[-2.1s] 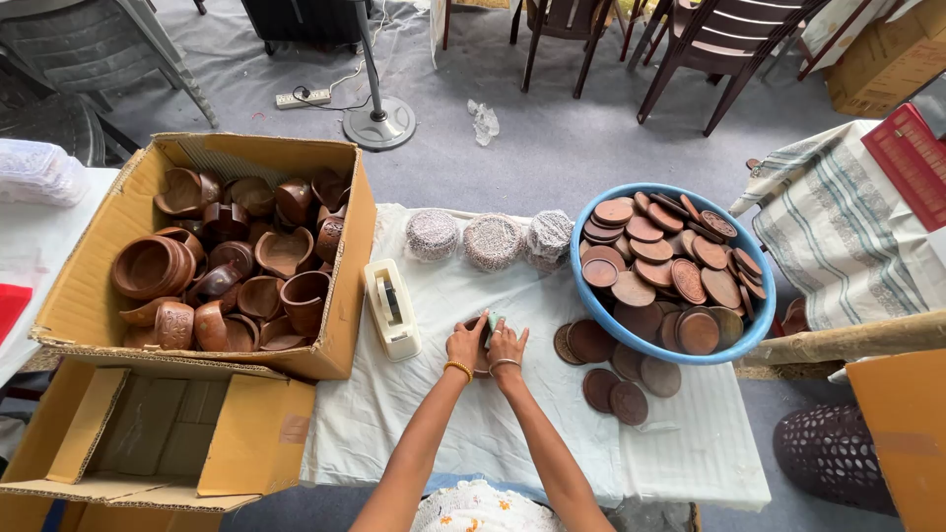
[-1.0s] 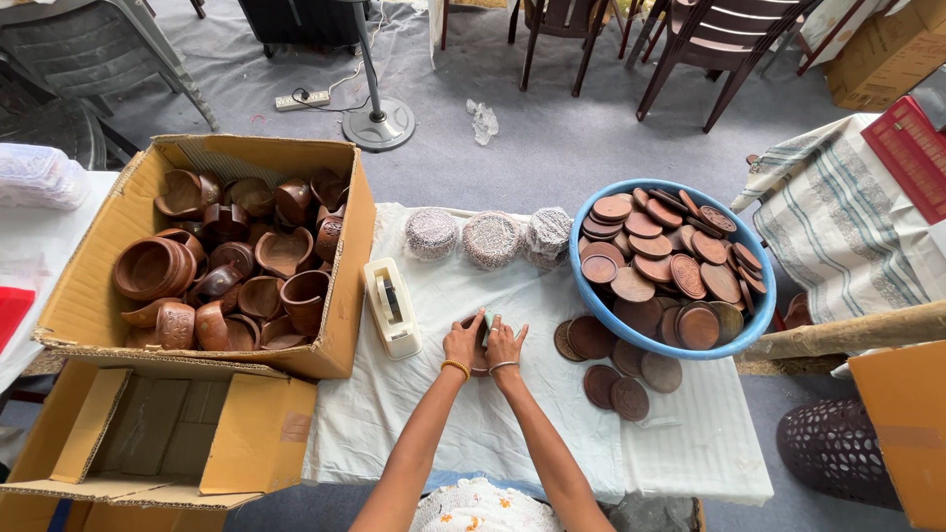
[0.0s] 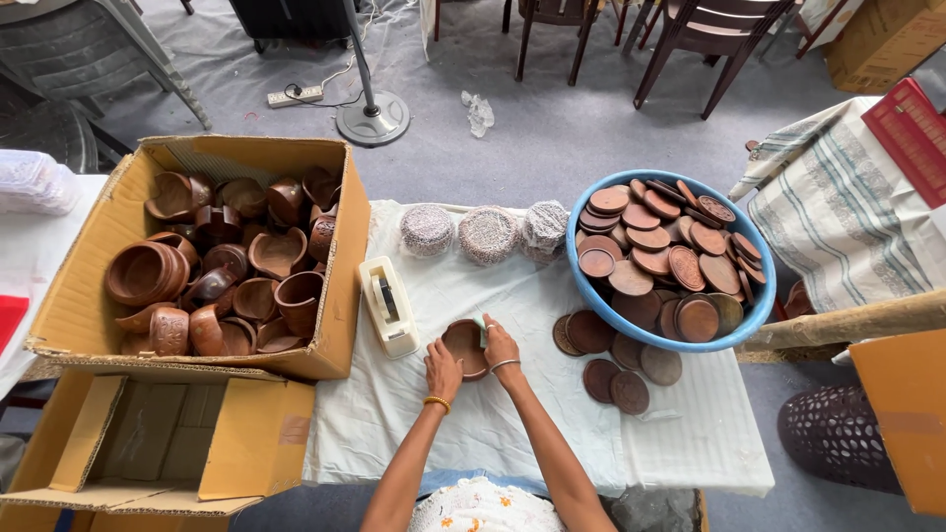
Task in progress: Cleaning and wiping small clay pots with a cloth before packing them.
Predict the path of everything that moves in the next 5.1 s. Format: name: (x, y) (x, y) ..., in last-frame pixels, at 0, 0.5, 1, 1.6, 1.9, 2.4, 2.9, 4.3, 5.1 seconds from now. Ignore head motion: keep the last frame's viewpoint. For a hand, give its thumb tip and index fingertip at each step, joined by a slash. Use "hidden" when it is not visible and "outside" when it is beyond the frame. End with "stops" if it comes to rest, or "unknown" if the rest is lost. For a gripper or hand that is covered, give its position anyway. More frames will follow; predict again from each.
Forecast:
small green cloth: (485, 337) (466, 321) (504, 341) (473, 323) (497, 328) (491, 325) (502, 345) (481, 321) (484, 326)
left hand: (462, 358)/(437, 334) (456, 351)/(453, 327) (455, 354)/(462, 328) stops
right hand: (492, 332)/(486, 311) (470, 329)/(460, 310) (505, 346)/(513, 330) (477, 328)/(472, 317) (497, 335)/(502, 326) (493, 327)/(500, 322) (497, 342)/(513, 339) (490, 330)/(487, 310) (491, 334)/(491, 316)

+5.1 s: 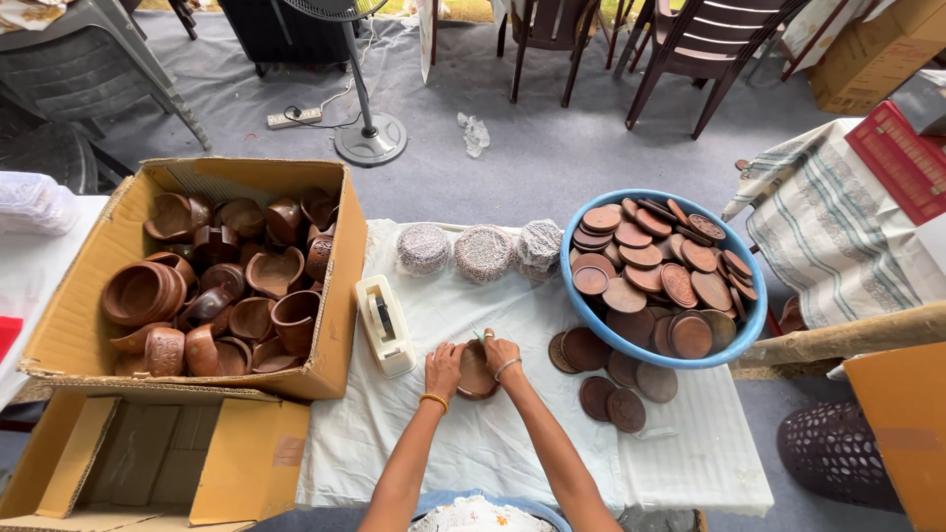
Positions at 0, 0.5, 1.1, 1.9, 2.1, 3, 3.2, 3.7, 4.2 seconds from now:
small green cloth: (485, 340) (497, 343) (506, 361) (469, 371) (470, 347) (467, 345) (469, 344) (469, 372) (469, 344)
right hand: (492, 348)/(491, 329) (498, 351)/(503, 341) (499, 364)/(512, 359) (461, 382)/(462, 377) (468, 357)/(466, 355) (469, 357)/(466, 351) (471, 349)/(470, 346) (470, 380)/(473, 374) (472, 348)/(475, 341)

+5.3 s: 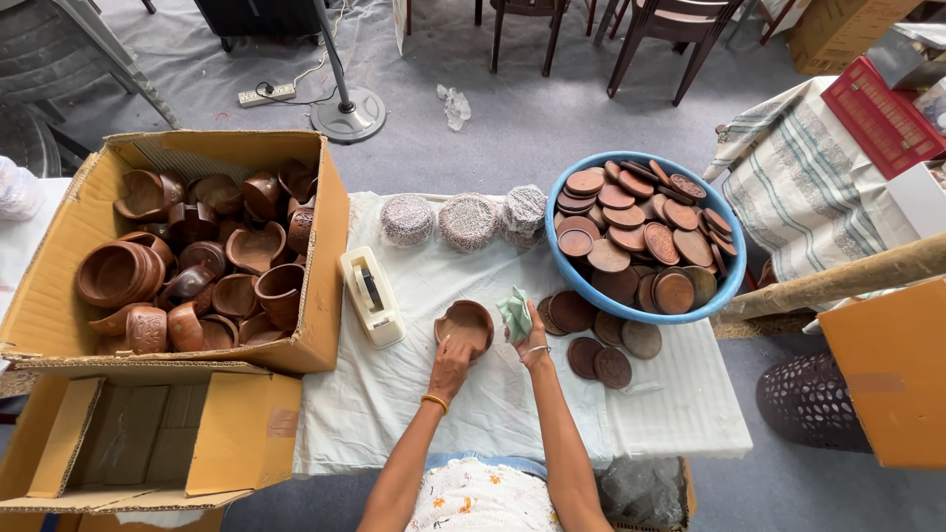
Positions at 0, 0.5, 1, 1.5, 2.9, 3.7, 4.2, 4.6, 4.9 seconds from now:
small green cloth: (514, 315) (475, 316) (465, 302) (474, 317) (472, 298) (477, 312) (475, 310) stops
left hand: (476, 357)/(472, 349) (455, 318)/(466, 324) (460, 327)/(467, 328) (464, 323)/(468, 326) (479, 339)/(476, 324) (477, 326)/(474, 330) (476, 324)/(471, 327) stops
right hand: (529, 300)/(510, 304) (480, 313)/(483, 301) (464, 302)/(464, 294) (474, 325)/(469, 303) (472, 303)/(466, 290) (471, 322)/(464, 310) (470, 317)/(464, 310) (470, 303)/(471, 306) (477, 318)/(472, 303)

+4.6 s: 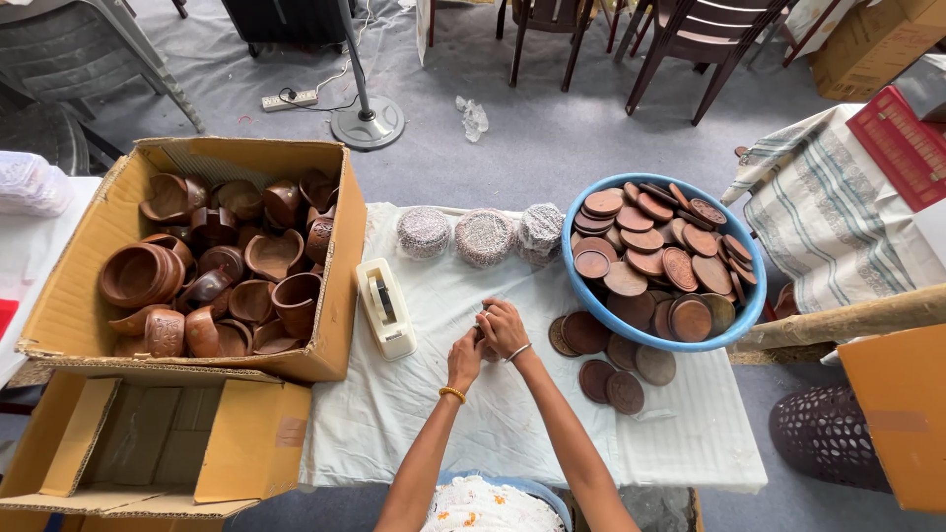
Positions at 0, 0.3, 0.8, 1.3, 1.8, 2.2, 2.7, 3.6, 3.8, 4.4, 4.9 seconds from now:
small green cloth: (486, 313) (483, 319) (481, 320) (479, 319) (487, 316) (481, 311) (481, 318) (472, 331) (483, 317) (482, 331) (502, 311)
left hand: (486, 337)/(481, 336) (485, 334)/(478, 338) (485, 334)/(476, 337) (481, 340)/(473, 340) (484, 337)/(472, 343) (485, 339)/(475, 338) (483, 338)/(472, 343) (455, 322)/(465, 329) (473, 322)/(477, 332) (470, 319)/(471, 322) (486, 323)/(480, 334)
right hand: (479, 318)/(480, 320) (486, 334)/(481, 318) (485, 313)/(479, 316) (471, 318)/(474, 320) (489, 334)/(483, 314) (477, 315)/(476, 315) (488, 326)/(477, 317) (469, 347)/(462, 325) (481, 330)/(478, 308) (478, 347)/(474, 324) (508, 314)/(502, 305)

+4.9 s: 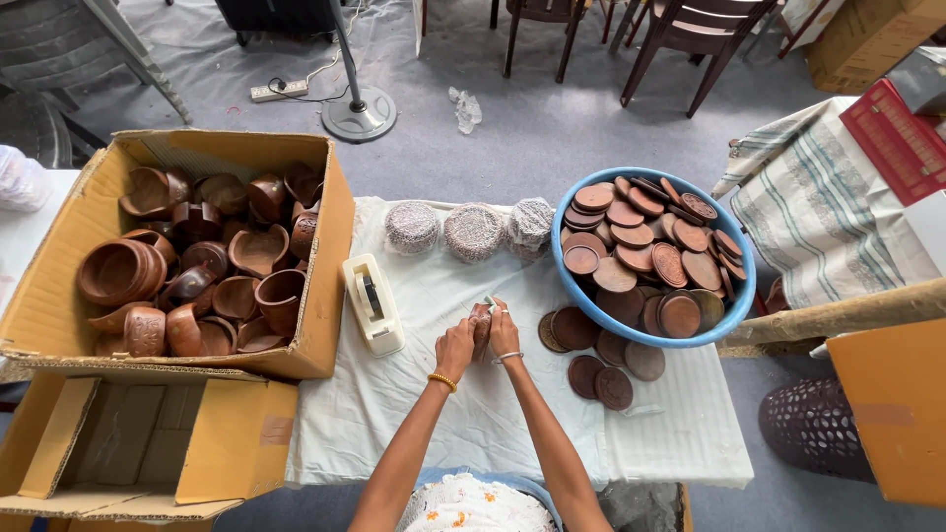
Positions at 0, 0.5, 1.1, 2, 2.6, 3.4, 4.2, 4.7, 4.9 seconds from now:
small green cloth: (491, 306) (482, 304) (477, 319) (489, 307) (468, 297) (480, 316) (479, 305) (476, 299) (471, 299)
left hand: (474, 318)/(469, 329) (468, 317)/(467, 322) (474, 342)/(474, 326) (490, 353)/(491, 337) (480, 347)/(478, 339) (476, 340)/(475, 343) (475, 342)/(476, 332) (480, 340)/(476, 333) (480, 343)/(473, 340)
right hand: (497, 309)/(491, 299) (477, 308)/(483, 289) (473, 333)/(469, 309) (485, 316)/(479, 302) (459, 307)/(460, 293) (465, 328)/(467, 312) (469, 312)/(471, 305) (467, 303)/(466, 294) (470, 293)/(472, 296)

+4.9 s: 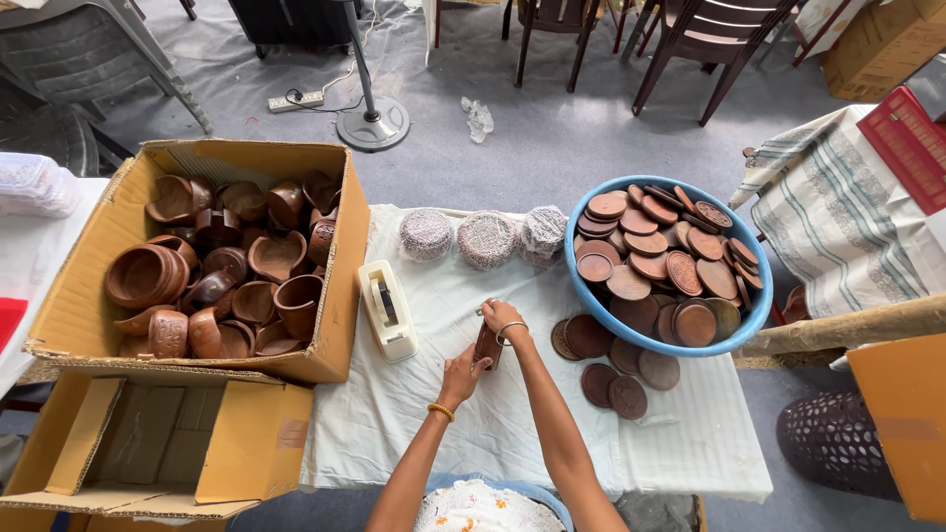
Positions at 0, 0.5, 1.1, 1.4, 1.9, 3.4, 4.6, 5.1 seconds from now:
left hand: (491, 356)/(484, 353) (482, 344)/(483, 340) (494, 361)/(488, 355) (480, 348)/(479, 349) (491, 365)/(482, 360) (493, 369)/(490, 356) (489, 369)/(489, 356) (475, 342)/(476, 341)
right hand: (481, 305)/(483, 308) (470, 331)/(468, 319) (482, 312)/(483, 312) (471, 336)/(469, 319) (480, 313)/(480, 314) (480, 303)/(480, 305) (480, 321)/(475, 313) (468, 335)/(467, 313)

